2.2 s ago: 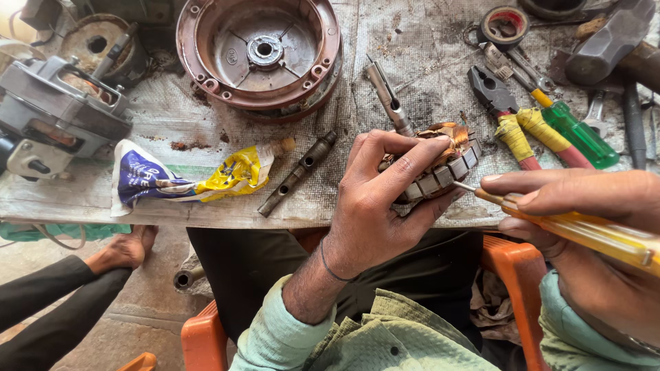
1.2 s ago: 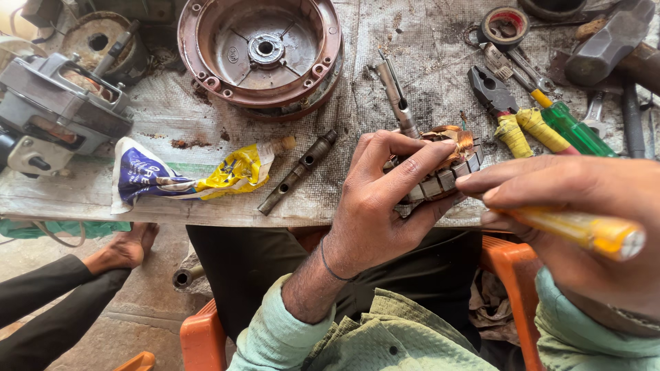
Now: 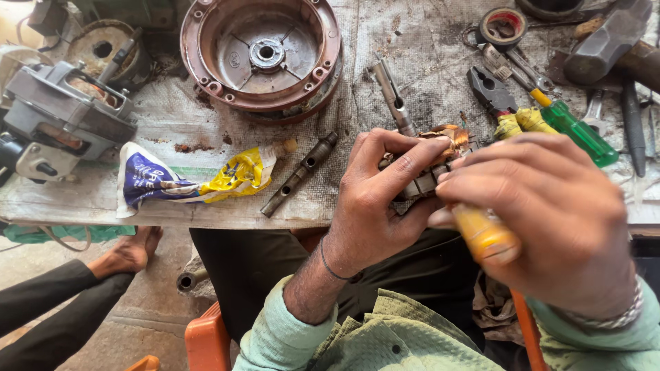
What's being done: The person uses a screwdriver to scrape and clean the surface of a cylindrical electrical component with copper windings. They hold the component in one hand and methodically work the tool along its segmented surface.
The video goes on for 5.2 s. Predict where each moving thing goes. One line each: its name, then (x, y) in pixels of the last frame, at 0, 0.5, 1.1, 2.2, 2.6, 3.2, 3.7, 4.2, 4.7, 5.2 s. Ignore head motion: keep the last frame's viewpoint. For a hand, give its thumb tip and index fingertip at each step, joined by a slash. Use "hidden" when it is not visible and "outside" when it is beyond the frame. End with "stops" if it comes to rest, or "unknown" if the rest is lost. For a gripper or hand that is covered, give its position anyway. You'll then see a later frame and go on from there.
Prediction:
copper-wound stator with metal shaft: (431, 173) (430, 171) (432, 168) (438, 162) (440, 160) (439, 166) stops
yellow-orange tester screwdriver: (477, 227) (508, 226) (542, 188) (565, 210) (569, 220) (552, 186) (571, 224) (571, 259) (574, 208) (577, 232)
right hand: (440, 216)/(458, 186) (451, 211)/(461, 173) (480, 192)/(481, 167) (504, 195)/(496, 171) (518, 208)/(507, 186) (494, 184)/(489, 167) (520, 219)/(506, 197) (489, 238)/(490, 206) (509, 207)/(508, 181) (502, 217)/(509, 199)

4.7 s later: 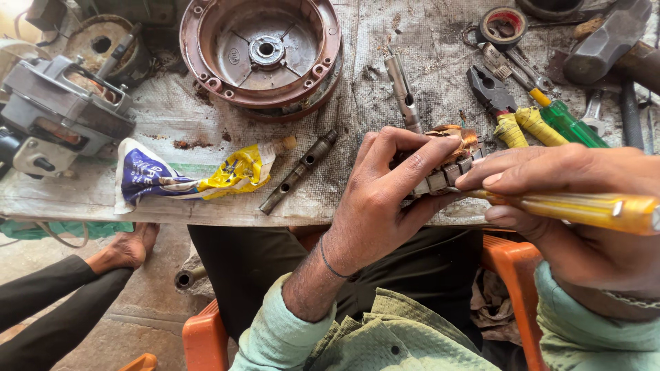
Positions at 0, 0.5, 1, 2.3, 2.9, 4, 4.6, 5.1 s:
copper-wound stator with metal shaft: (441, 169) (440, 166) (444, 170) (440, 165) (440, 167) (441, 166) (436, 153) (435, 155)
yellow-orange tester screwdriver: (572, 207) (575, 231) (576, 240) (568, 213) (569, 215) (509, 242) (562, 141) (551, 105)
left hand: (451, 197)/(450, 141) (450, 195)/(447, 138) (451, 200)/(454, 142) (451, 196)/(444, 137) (451, 195)/(448, 137) (447, 193)/(446, 137) (436, 173)/(438, 124) (419, 169)/(434, 128)
right hand: (507, 206)/(506, 180) (500, 216)/(507, 198) (495, 228)/(489, 193) (500, 205)/(535, 165) (495, 205)/(533, 171) (438, 224)/(482, 209) (482, 168)/(528, 123) (465, 146)/(495, 102)

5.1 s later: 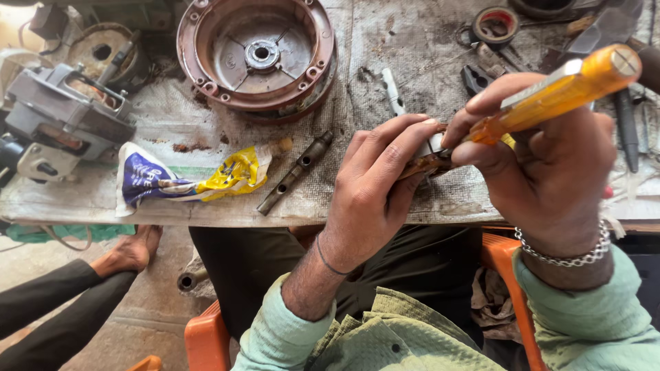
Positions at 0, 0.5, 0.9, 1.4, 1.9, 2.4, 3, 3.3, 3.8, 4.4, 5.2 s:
copper-wound stator with metal shaft: (430, 155) (432, 158) (433, 161) (418, 173) (419, 172) (417, 173) (424, 189) (424, 191) (423, 197) stops
yellow-orange tester screwdriver: (541, 103) (551, 112) (559, 108) (543, 182) (571, 181) (563, 216) (560, 186) (560, 188) (558, 230) (561, 212) (561, 258)
left hand: (415, 168)/(427, 128) (417, 176)/(435, 136) (410, 175)/(437, 139) (438, 192)/(426, 151) (440, 195)/(417, 156) (438, 199)/(413, 161) (444, 209)/(432, 171) (444, 213)/(432, 175) (436, 220)/(422, 182) stops
right hand: (458, 145)/(487, 101) (464, 154)/(493, 120) (467, 144)/(485, 124) (462, 190)/(472, 177) (503, 178)/(520, 160) (473, 198)/(487, 176) (474, 197)/(486, 176) (474, 206)/(478, 187) (469, 215)/(477, 189) (475, 221)/(476, 194) (450, 244)/(459, 204)

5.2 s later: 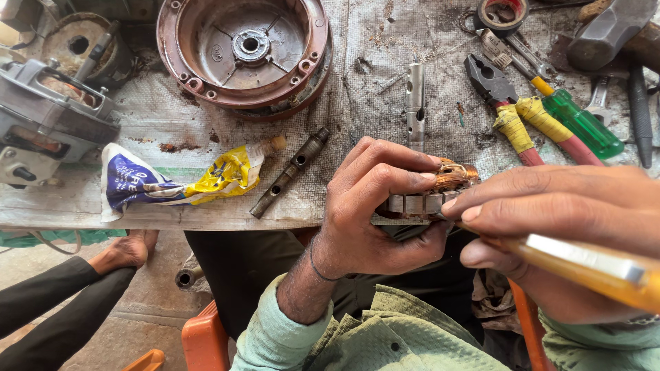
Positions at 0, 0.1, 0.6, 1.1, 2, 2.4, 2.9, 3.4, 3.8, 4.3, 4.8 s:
copper-wound stator with metal shaft: (425, 199) (424, 199) (425, 196) (423, 193) (420, 186) (421, 184) (421, 185) (421, 186) (422, 187) (421, 186) (432, 167)
yellow-orange tester screwdriver: (572, 266) (566, 276) (589, 246) (581, 246) (577, 202) (580, 207) (578, 204) (583, 207) (580, 221) (583, 207) (596, 177)
left hand: (439, 222)/(424, 183) (439, 222)/(426, 181) (439, 215)/(425, 177) (437, 212)/(424, 173) (436, 208)/(416, 170) (439, 206)/(418, 168) (444, 209)/(409, 142) (441, 210)/(406, 141) (442, 211)/(407, 142) (444, 211)/(406, 142) (460, 200)/(416, 137)
right hand: (453, 247)/(463, 207) (456, 258)/(463, 215) (494, 243)/(506, 195) (487, 243)/(493, 207) (515, 210)/(509, 194) (518, 204)/(502, 183) (514, 211)/(512, 187) (519, 214)/(510, 186) (509, 224)/(508, 195) (516, 217)/(508, 190) (538, 188)/(538, 154)

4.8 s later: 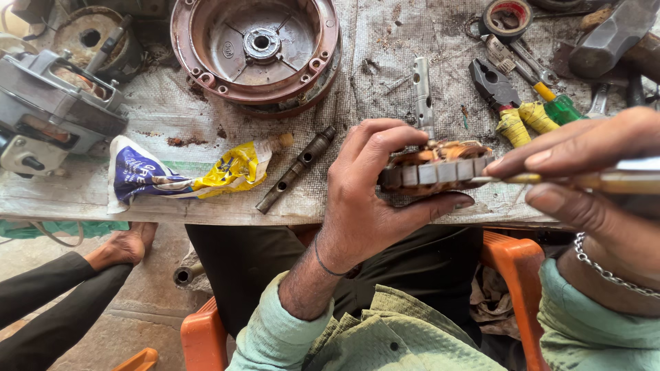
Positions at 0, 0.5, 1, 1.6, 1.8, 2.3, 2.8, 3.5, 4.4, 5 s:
copper-wound stator with metal shaft: (435, 168) (454, 167) (439, 180) (438, 177) (438, 178) (447, 181) (443, 182) (444, 185) (433, 170) (432, 148)
yellow-orange tester screwdriver: (596, 180) (606, 181) (593, 237) (585, 241) (573, 285) (588, 232) (597, 270) (574, 278) (508, 203) (542, 129)
left hand: (462, 201)/(421, 138) (459, 199)/(434, 142) (455, 198)/(438, 155) (455, 200)/(435, 152) (459, 201)/(437, 155) (460, 211)/(447, 165) (455, 206)/(443, 161) (457, 208)/(454, 158) (439, 196)/(456, 147) (455, 167)/(456, 121)
right hand: (539, 191)/(540, 157) (569, 185)/(574, 152) (539, 232)/(544, 205) (508, 225)/(528, 195) (485, 237)/(512, 210) (507, 221)/(520, 197) (528, 259)/(517, 222) (508, 245)/(494, 216) (489, 203)/(469, 177) (475, 158)/(476, 142)

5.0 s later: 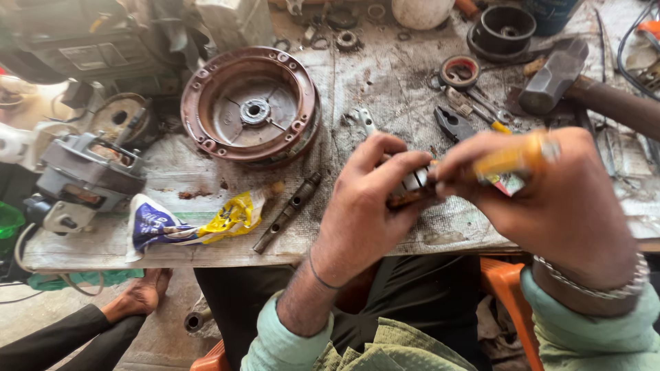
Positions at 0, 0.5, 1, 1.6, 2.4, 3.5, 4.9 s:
copper-wound stator with metal shaft: (410, 183) (403, 200) (411, 204) (409, 207) (408, 202) (400, 202) (413, 212)
yellow-orange tester screwdriver: (500, 162) (494, 224) (509, 243) (514, 251) (541, 221) (539, 195) (558, 258)
left hand: (434, 200)/(427, 159) (424, 218)/(417, 169) (433, 220)/(423, 178) (431, 221)/(421, 183) (433, 218)/(423, 174) (427, 214)/(412, 173) (430, 228)/(424, 190)
right hand: (449, 191)/(446, 177) (466, 231)/(449, 199) (450, 233)/(432, 194) (442, 226)/(450, 198) (472, 213)/(504, 195) (451, 205)/(482, 182) (462, 237)/(498, 223)

